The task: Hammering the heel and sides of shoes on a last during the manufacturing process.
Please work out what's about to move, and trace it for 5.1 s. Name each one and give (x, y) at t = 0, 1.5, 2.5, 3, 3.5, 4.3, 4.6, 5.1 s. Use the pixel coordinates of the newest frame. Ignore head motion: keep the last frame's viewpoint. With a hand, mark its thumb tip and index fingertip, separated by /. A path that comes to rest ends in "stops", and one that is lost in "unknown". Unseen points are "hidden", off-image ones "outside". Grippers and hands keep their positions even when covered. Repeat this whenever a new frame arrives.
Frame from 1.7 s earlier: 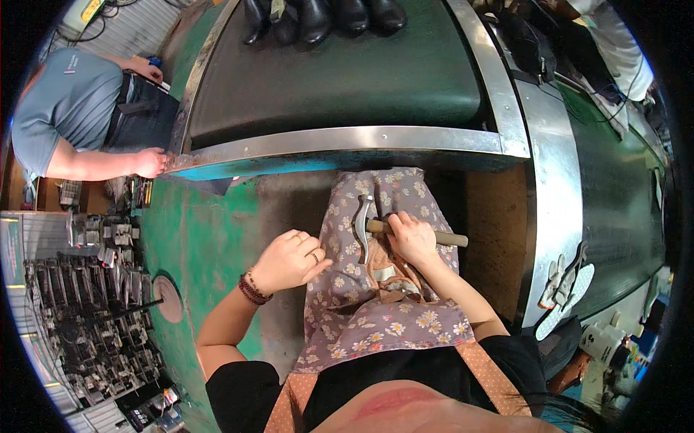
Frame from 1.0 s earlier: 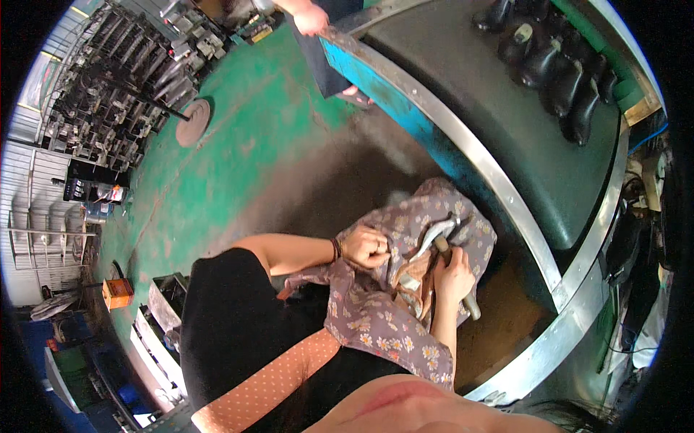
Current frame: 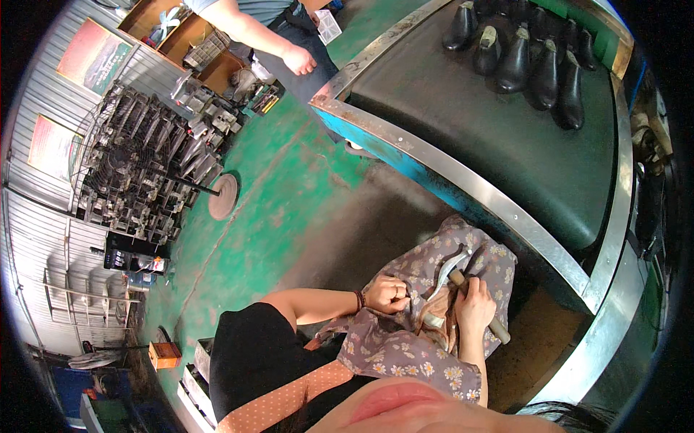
left hand: (407, 299)/(392, 298) (447, 243)/(438, 219) (433, 238)/(434, 253) (441, 248)/(442, 255) (421, 247)/(425, 244) (417, 243)/(416, 242) (431, 188)/(431, 178) (441, 148)/(442, 148)

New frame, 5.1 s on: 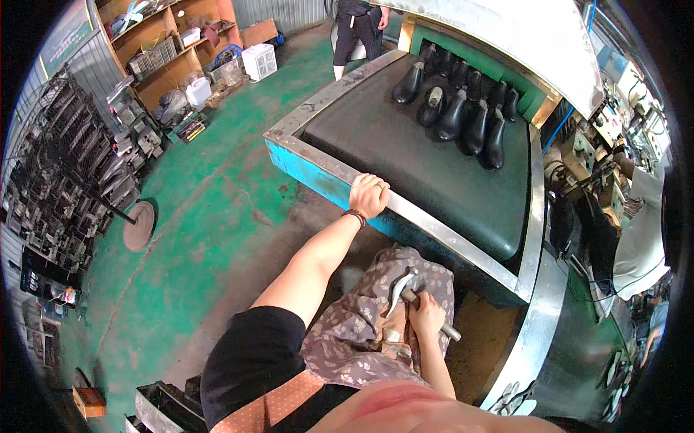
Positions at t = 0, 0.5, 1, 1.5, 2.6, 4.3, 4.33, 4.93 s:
cobbler's hammer with wooden handle: (410, 296) (423, 296) (411, 309) (415, 316) (400, 288) (421, 330) (420, 330) (469, 318)
black ankle boot on a last: (451, 118) (451, 118) (451, 118) (441, 103) (406, 131) (432, 326) (426, 324) (427, 321)
left hand: (386, 187)/(385, 187) (380, 187)/(379, 188) (415, 160)/(423, 147) (425, 119)/(437, 113) (396, 94)/(383, 84) (441, 265)/(444, 281) (438, 264)/(440, 283) (448, 266)/(447, 279)
right hand: (413, 306)/(419, 300) (427, 303)/(433, 301) (417, 313)/(423, 309) (420, 312)/(427, 314) (405, 295)/(412, 291) (423, 334)/(414, 331) (420, 334)/(413, 333) (461, 326)/(456, 317)

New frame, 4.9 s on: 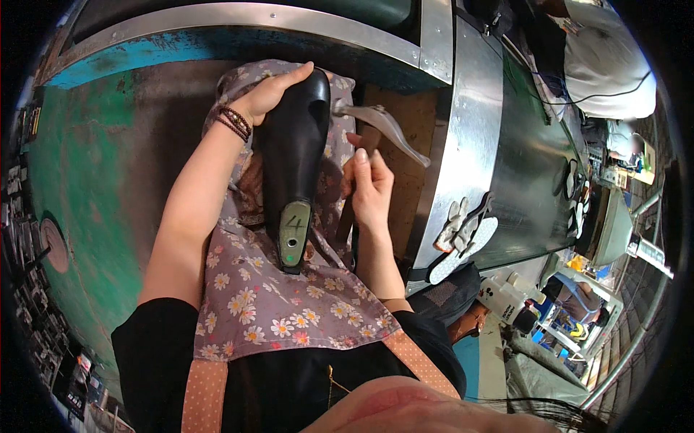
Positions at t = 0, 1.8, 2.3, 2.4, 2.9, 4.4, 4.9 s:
cobbler's hammer with wooden handle: (370, 135) (374, 119) (381, 110) (374, 114) (400, 122) (380, 126) (382, 145)
black ankle boot on a last: (295, 162) (308, 171) stops
left hand: (307, 64)/(319, 83) (334, 70)/(339, 89) (334, 70)/(344, 96) (332, 68)/(339, 90) (341, 82)/(346, 94) (343, 99)/(347, 98) (335, 101)/(342, 93)
right hand: (359, 153)/(348, 138) (352, 139)/(358, 124) (362, 135)/(367, 119) (361, 137)/(366, 119) (385, 144)/(396, 119) (380, 152)/(388, 128) (386, 167)/(384, 142)

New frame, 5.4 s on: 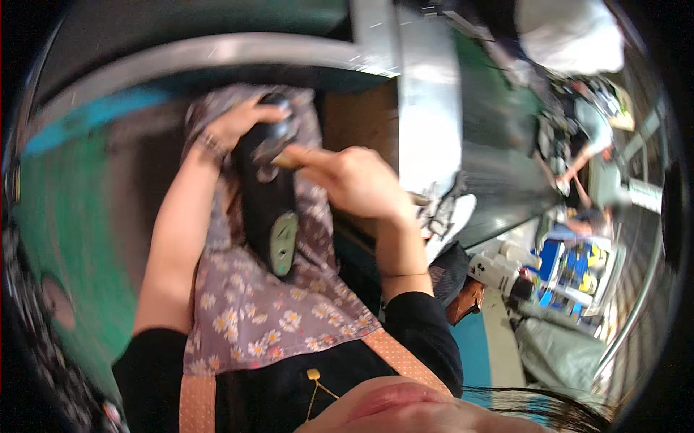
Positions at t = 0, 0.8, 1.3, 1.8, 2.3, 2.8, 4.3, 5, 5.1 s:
cobbler's hammer with wooden handle: (284, 159) (318, 184) (277, 187) (275, 195) (267, 202) (281, 210) (271, 187) (265, 174) (260, 191)
black ankle boot on a last: (267, 184) (278, 226) outside outside outside outside stops
black ankle boot on a last: hidden hidden hidden hidden hidden hidden outside (91, 186) (149, 279)
left hand: (282, 115)/(292, 105) (223, 144)/(237, 104) unknown
right hand: (307, 178)/(293, 154) (326, 197)/(318, 175) (283, 203)/(281, 183) (279, 207)/(274, 188) (278, 214)/(266, 198) (288, 222)/(276, 212) (274, 200)/(270, 183) (255, 194)/(253, 188) (246, 208)/(242, 208)

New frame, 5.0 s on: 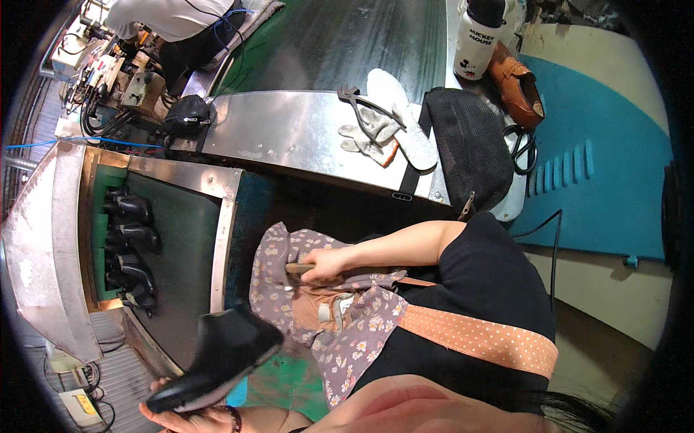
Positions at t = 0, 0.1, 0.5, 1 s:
cobbler's hammer with wooden handle: (296, 268) (295, 281) (319, 288) (323, 264)
black ankle boot on a last: (222, 357) (257, 367) (305, 328) (307, 298)
left hand: (161, 412)/(142, 403) (176, 424)/(150, 398) (208, 321)/(213, 304) (246, 286)/(265, 270)
right hand: (303, 282)/(304, 279) (298, 295)/(301, 296) (317, 309)/(311, 313) (325, 281)/(328, 276)

